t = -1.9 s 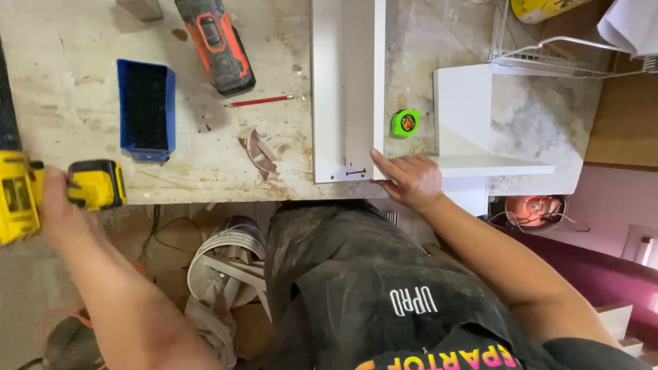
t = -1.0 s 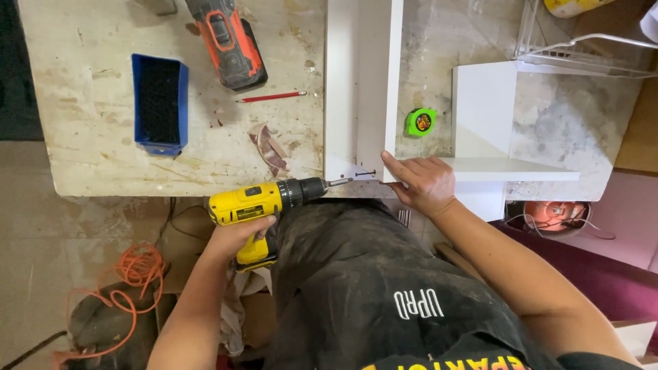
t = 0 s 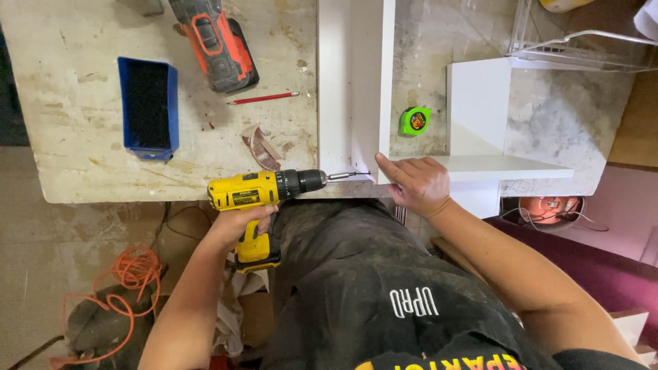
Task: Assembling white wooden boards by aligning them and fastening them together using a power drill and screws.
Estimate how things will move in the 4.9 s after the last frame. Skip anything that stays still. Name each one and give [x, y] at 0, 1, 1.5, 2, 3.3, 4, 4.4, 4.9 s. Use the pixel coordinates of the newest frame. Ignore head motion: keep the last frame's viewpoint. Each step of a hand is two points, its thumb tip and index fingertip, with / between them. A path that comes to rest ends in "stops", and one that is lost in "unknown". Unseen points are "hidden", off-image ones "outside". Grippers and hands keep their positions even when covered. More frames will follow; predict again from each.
yellow cordless drill: [255, 197] [264, 184] [268, 187] [271, 182] [276, 191] [278, 187] [269, 184] [268, 186]
left hand: [277, 203]/[262, 225] [286, 194]/[265, 222] [289, 195]/[267, 222] [292, 197]/[277, 213] [293, 202]/[278, 229] [303, 201]/[284, 220] [295, 194]/[272, 218] [285, 194]/[287, 211]
right hand: [390, 178]/[378, 157] [389, 178]/[379, 158] [411, 185]/[410, 170] [413, 183]/[413, 173] [383, 183]/[394, 171] [381, 183]/[395, 175] stops

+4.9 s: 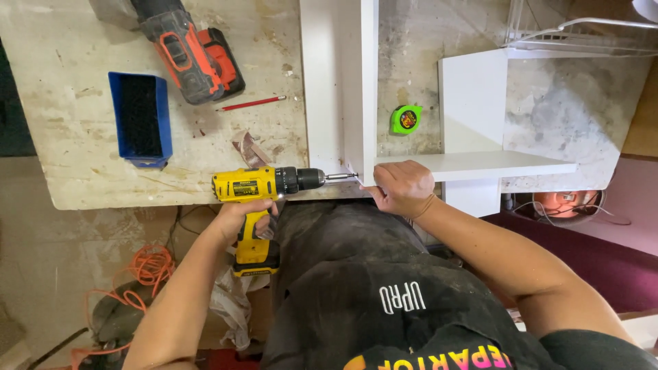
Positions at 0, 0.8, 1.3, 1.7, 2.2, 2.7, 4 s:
yellow cordless drill: [255, 191] [261, 191] [224, 216] [264, 206] [263, 202] [262, 190] [263, 190]
left hand: [271, 199]/[274, 215] [277, 200]/[277, 208] [247, 223]/[248, 230] [285, 216]/[270, 238] [288, 212]/[270, 236] [286, 204]/[268, 219] [283, 198]/[285, 209]
right hand: [364, 187]/[382, 181] [371, 184]/[382, 176] [375, 182]/[386, 179] [383, 185]/[388, 171] [386, 186]/[386, 171] [387, 182]/[386, 171] [365, 179]/[383, 176]

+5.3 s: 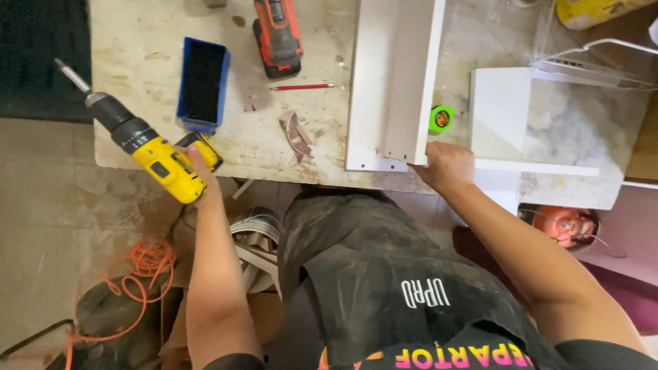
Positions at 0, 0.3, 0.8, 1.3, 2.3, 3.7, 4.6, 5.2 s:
orange and gray cordless drill: [278, 31] [278, 31] [278, 31] [278, 31] [278, 31] [278, 31] [274, 90] [310, 163]
L-shaped white board assembly: [424, 131] [420, 130] [419, 130] [413, 131] [414, 129] [412, 124] [419, 128] [419, 133]
left hand: [191, 146]/[167, 147] [189, 145]/[178, 145] [208, 156]/[181, 151] [341, 191]/[328, 177] [395, 166]/[383, 154] [378, 86]/[365, 84] [287, 106]/[271, 100] [322, 174]/[315, 181]

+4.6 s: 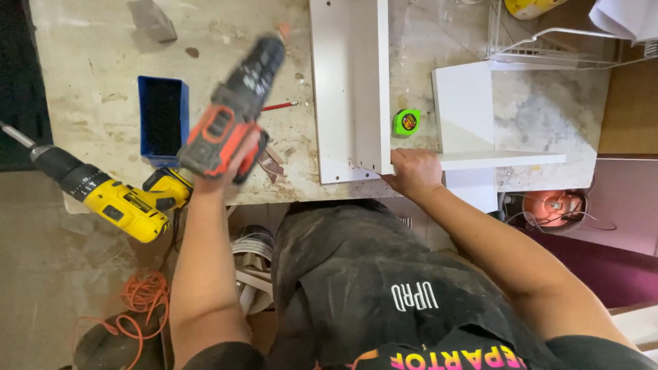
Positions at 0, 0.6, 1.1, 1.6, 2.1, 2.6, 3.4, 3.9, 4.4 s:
orange and gray cordless drill: [231, 121] [277, 188] [279, 181] [285, 177] [288, 176] [290, 177] [270, 175] [229, 109] [221, 52]
left hand: [250, 133]/[233, 128] [293, 195]/[287, 203] [293, 190]/[289, 197] [298, 188]/[295, 193] [301, 189]/[300, 193] [303, 189]/[304, 193] [284, 183]/[283, 190] [259, 113]/[254, 109] [201, 51]/[219, 44]
right hand: [382, 172]/[395, 166] [381, 174]/[396, 169] [378, 171]/[395, 170] [380, 168]/[395, 172] [378, 166]/[395, 172] [381, 164]/[396, 172] [383, 159]/[393, 169] [384, 166]/[397, 168] [371, 166]/[402, 170]

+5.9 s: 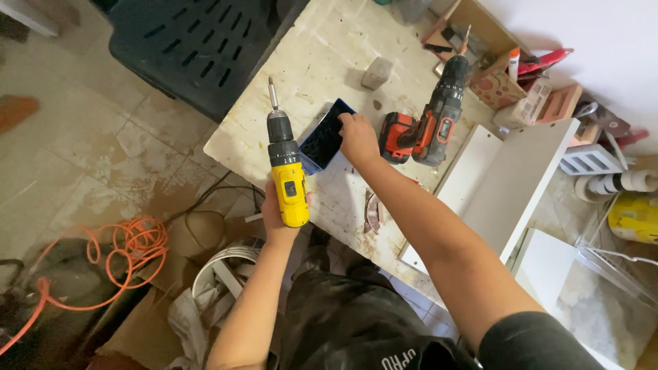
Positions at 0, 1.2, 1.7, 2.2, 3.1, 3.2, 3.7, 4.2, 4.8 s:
yellow cordless drill: [288, 180] [355, 259] [363, 265] [379, 258] [384, 242] [382, 242] [384, 239] [381, 238] [384, 234]
L-shaped white board assembly: [517, 231] [517, 231] [517, 231] [517, 231] [517, 231] [517, 231] [517, 231] [507, 267] [506, 267]
black screw: hidden [440, 274] [435, 274] [433, 264] [435, 265] [436, 264] [455, 265] stops
left hand: [314, 191]/[279, 172] [358, 270]/[340, 278] [365, 281]/[347, 288] [386, 270]/[369, 284] [385, 256]/[380, 259] [384, 255]/[381, 258] [386, 252]/[381, 251] stops
right hand: [342, 131]/[342, 122] [431, 276]/[429, 269] [428, 277]/[427, 270] [428, 264]/[425, 259] [429, 267]/[429, 260] [429, 267]/[429, 260] [473, 298]/[497, 291] [475, 306]/[485, 298] [474, 306]/[484, 298]

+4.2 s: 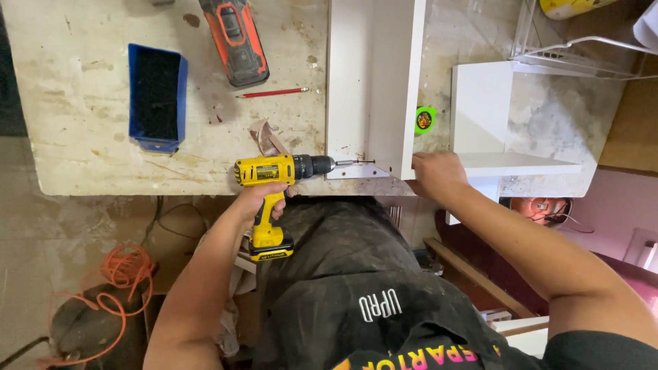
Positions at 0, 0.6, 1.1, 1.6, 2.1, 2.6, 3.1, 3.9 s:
yellow cordless drill: [272, 179] [273, 174] [280, 170] [284, 169] [289, 170] [291, 172] [188, 216] [178, 150]
left hand: [289, 184]/[291, 186] [288, 183]/[288, 183] [292, 179]/[294, 182] [298, 179]/[297, 183] [301, 179]/[304, 187] [304, 182]/[303, 186] [212, 211]/[223, 227] [209, 147]/[193, 145]
right hand: [414, 183]/[419, 171] [413, 184]/[419, 171] [411, 184]/[418, 173] [403, 187]/[413, 175] [406, 185]/[413, 176] [403, 183]/[409, 170] [401, 176]/[415, 171] [429, 175]/[434, 162]

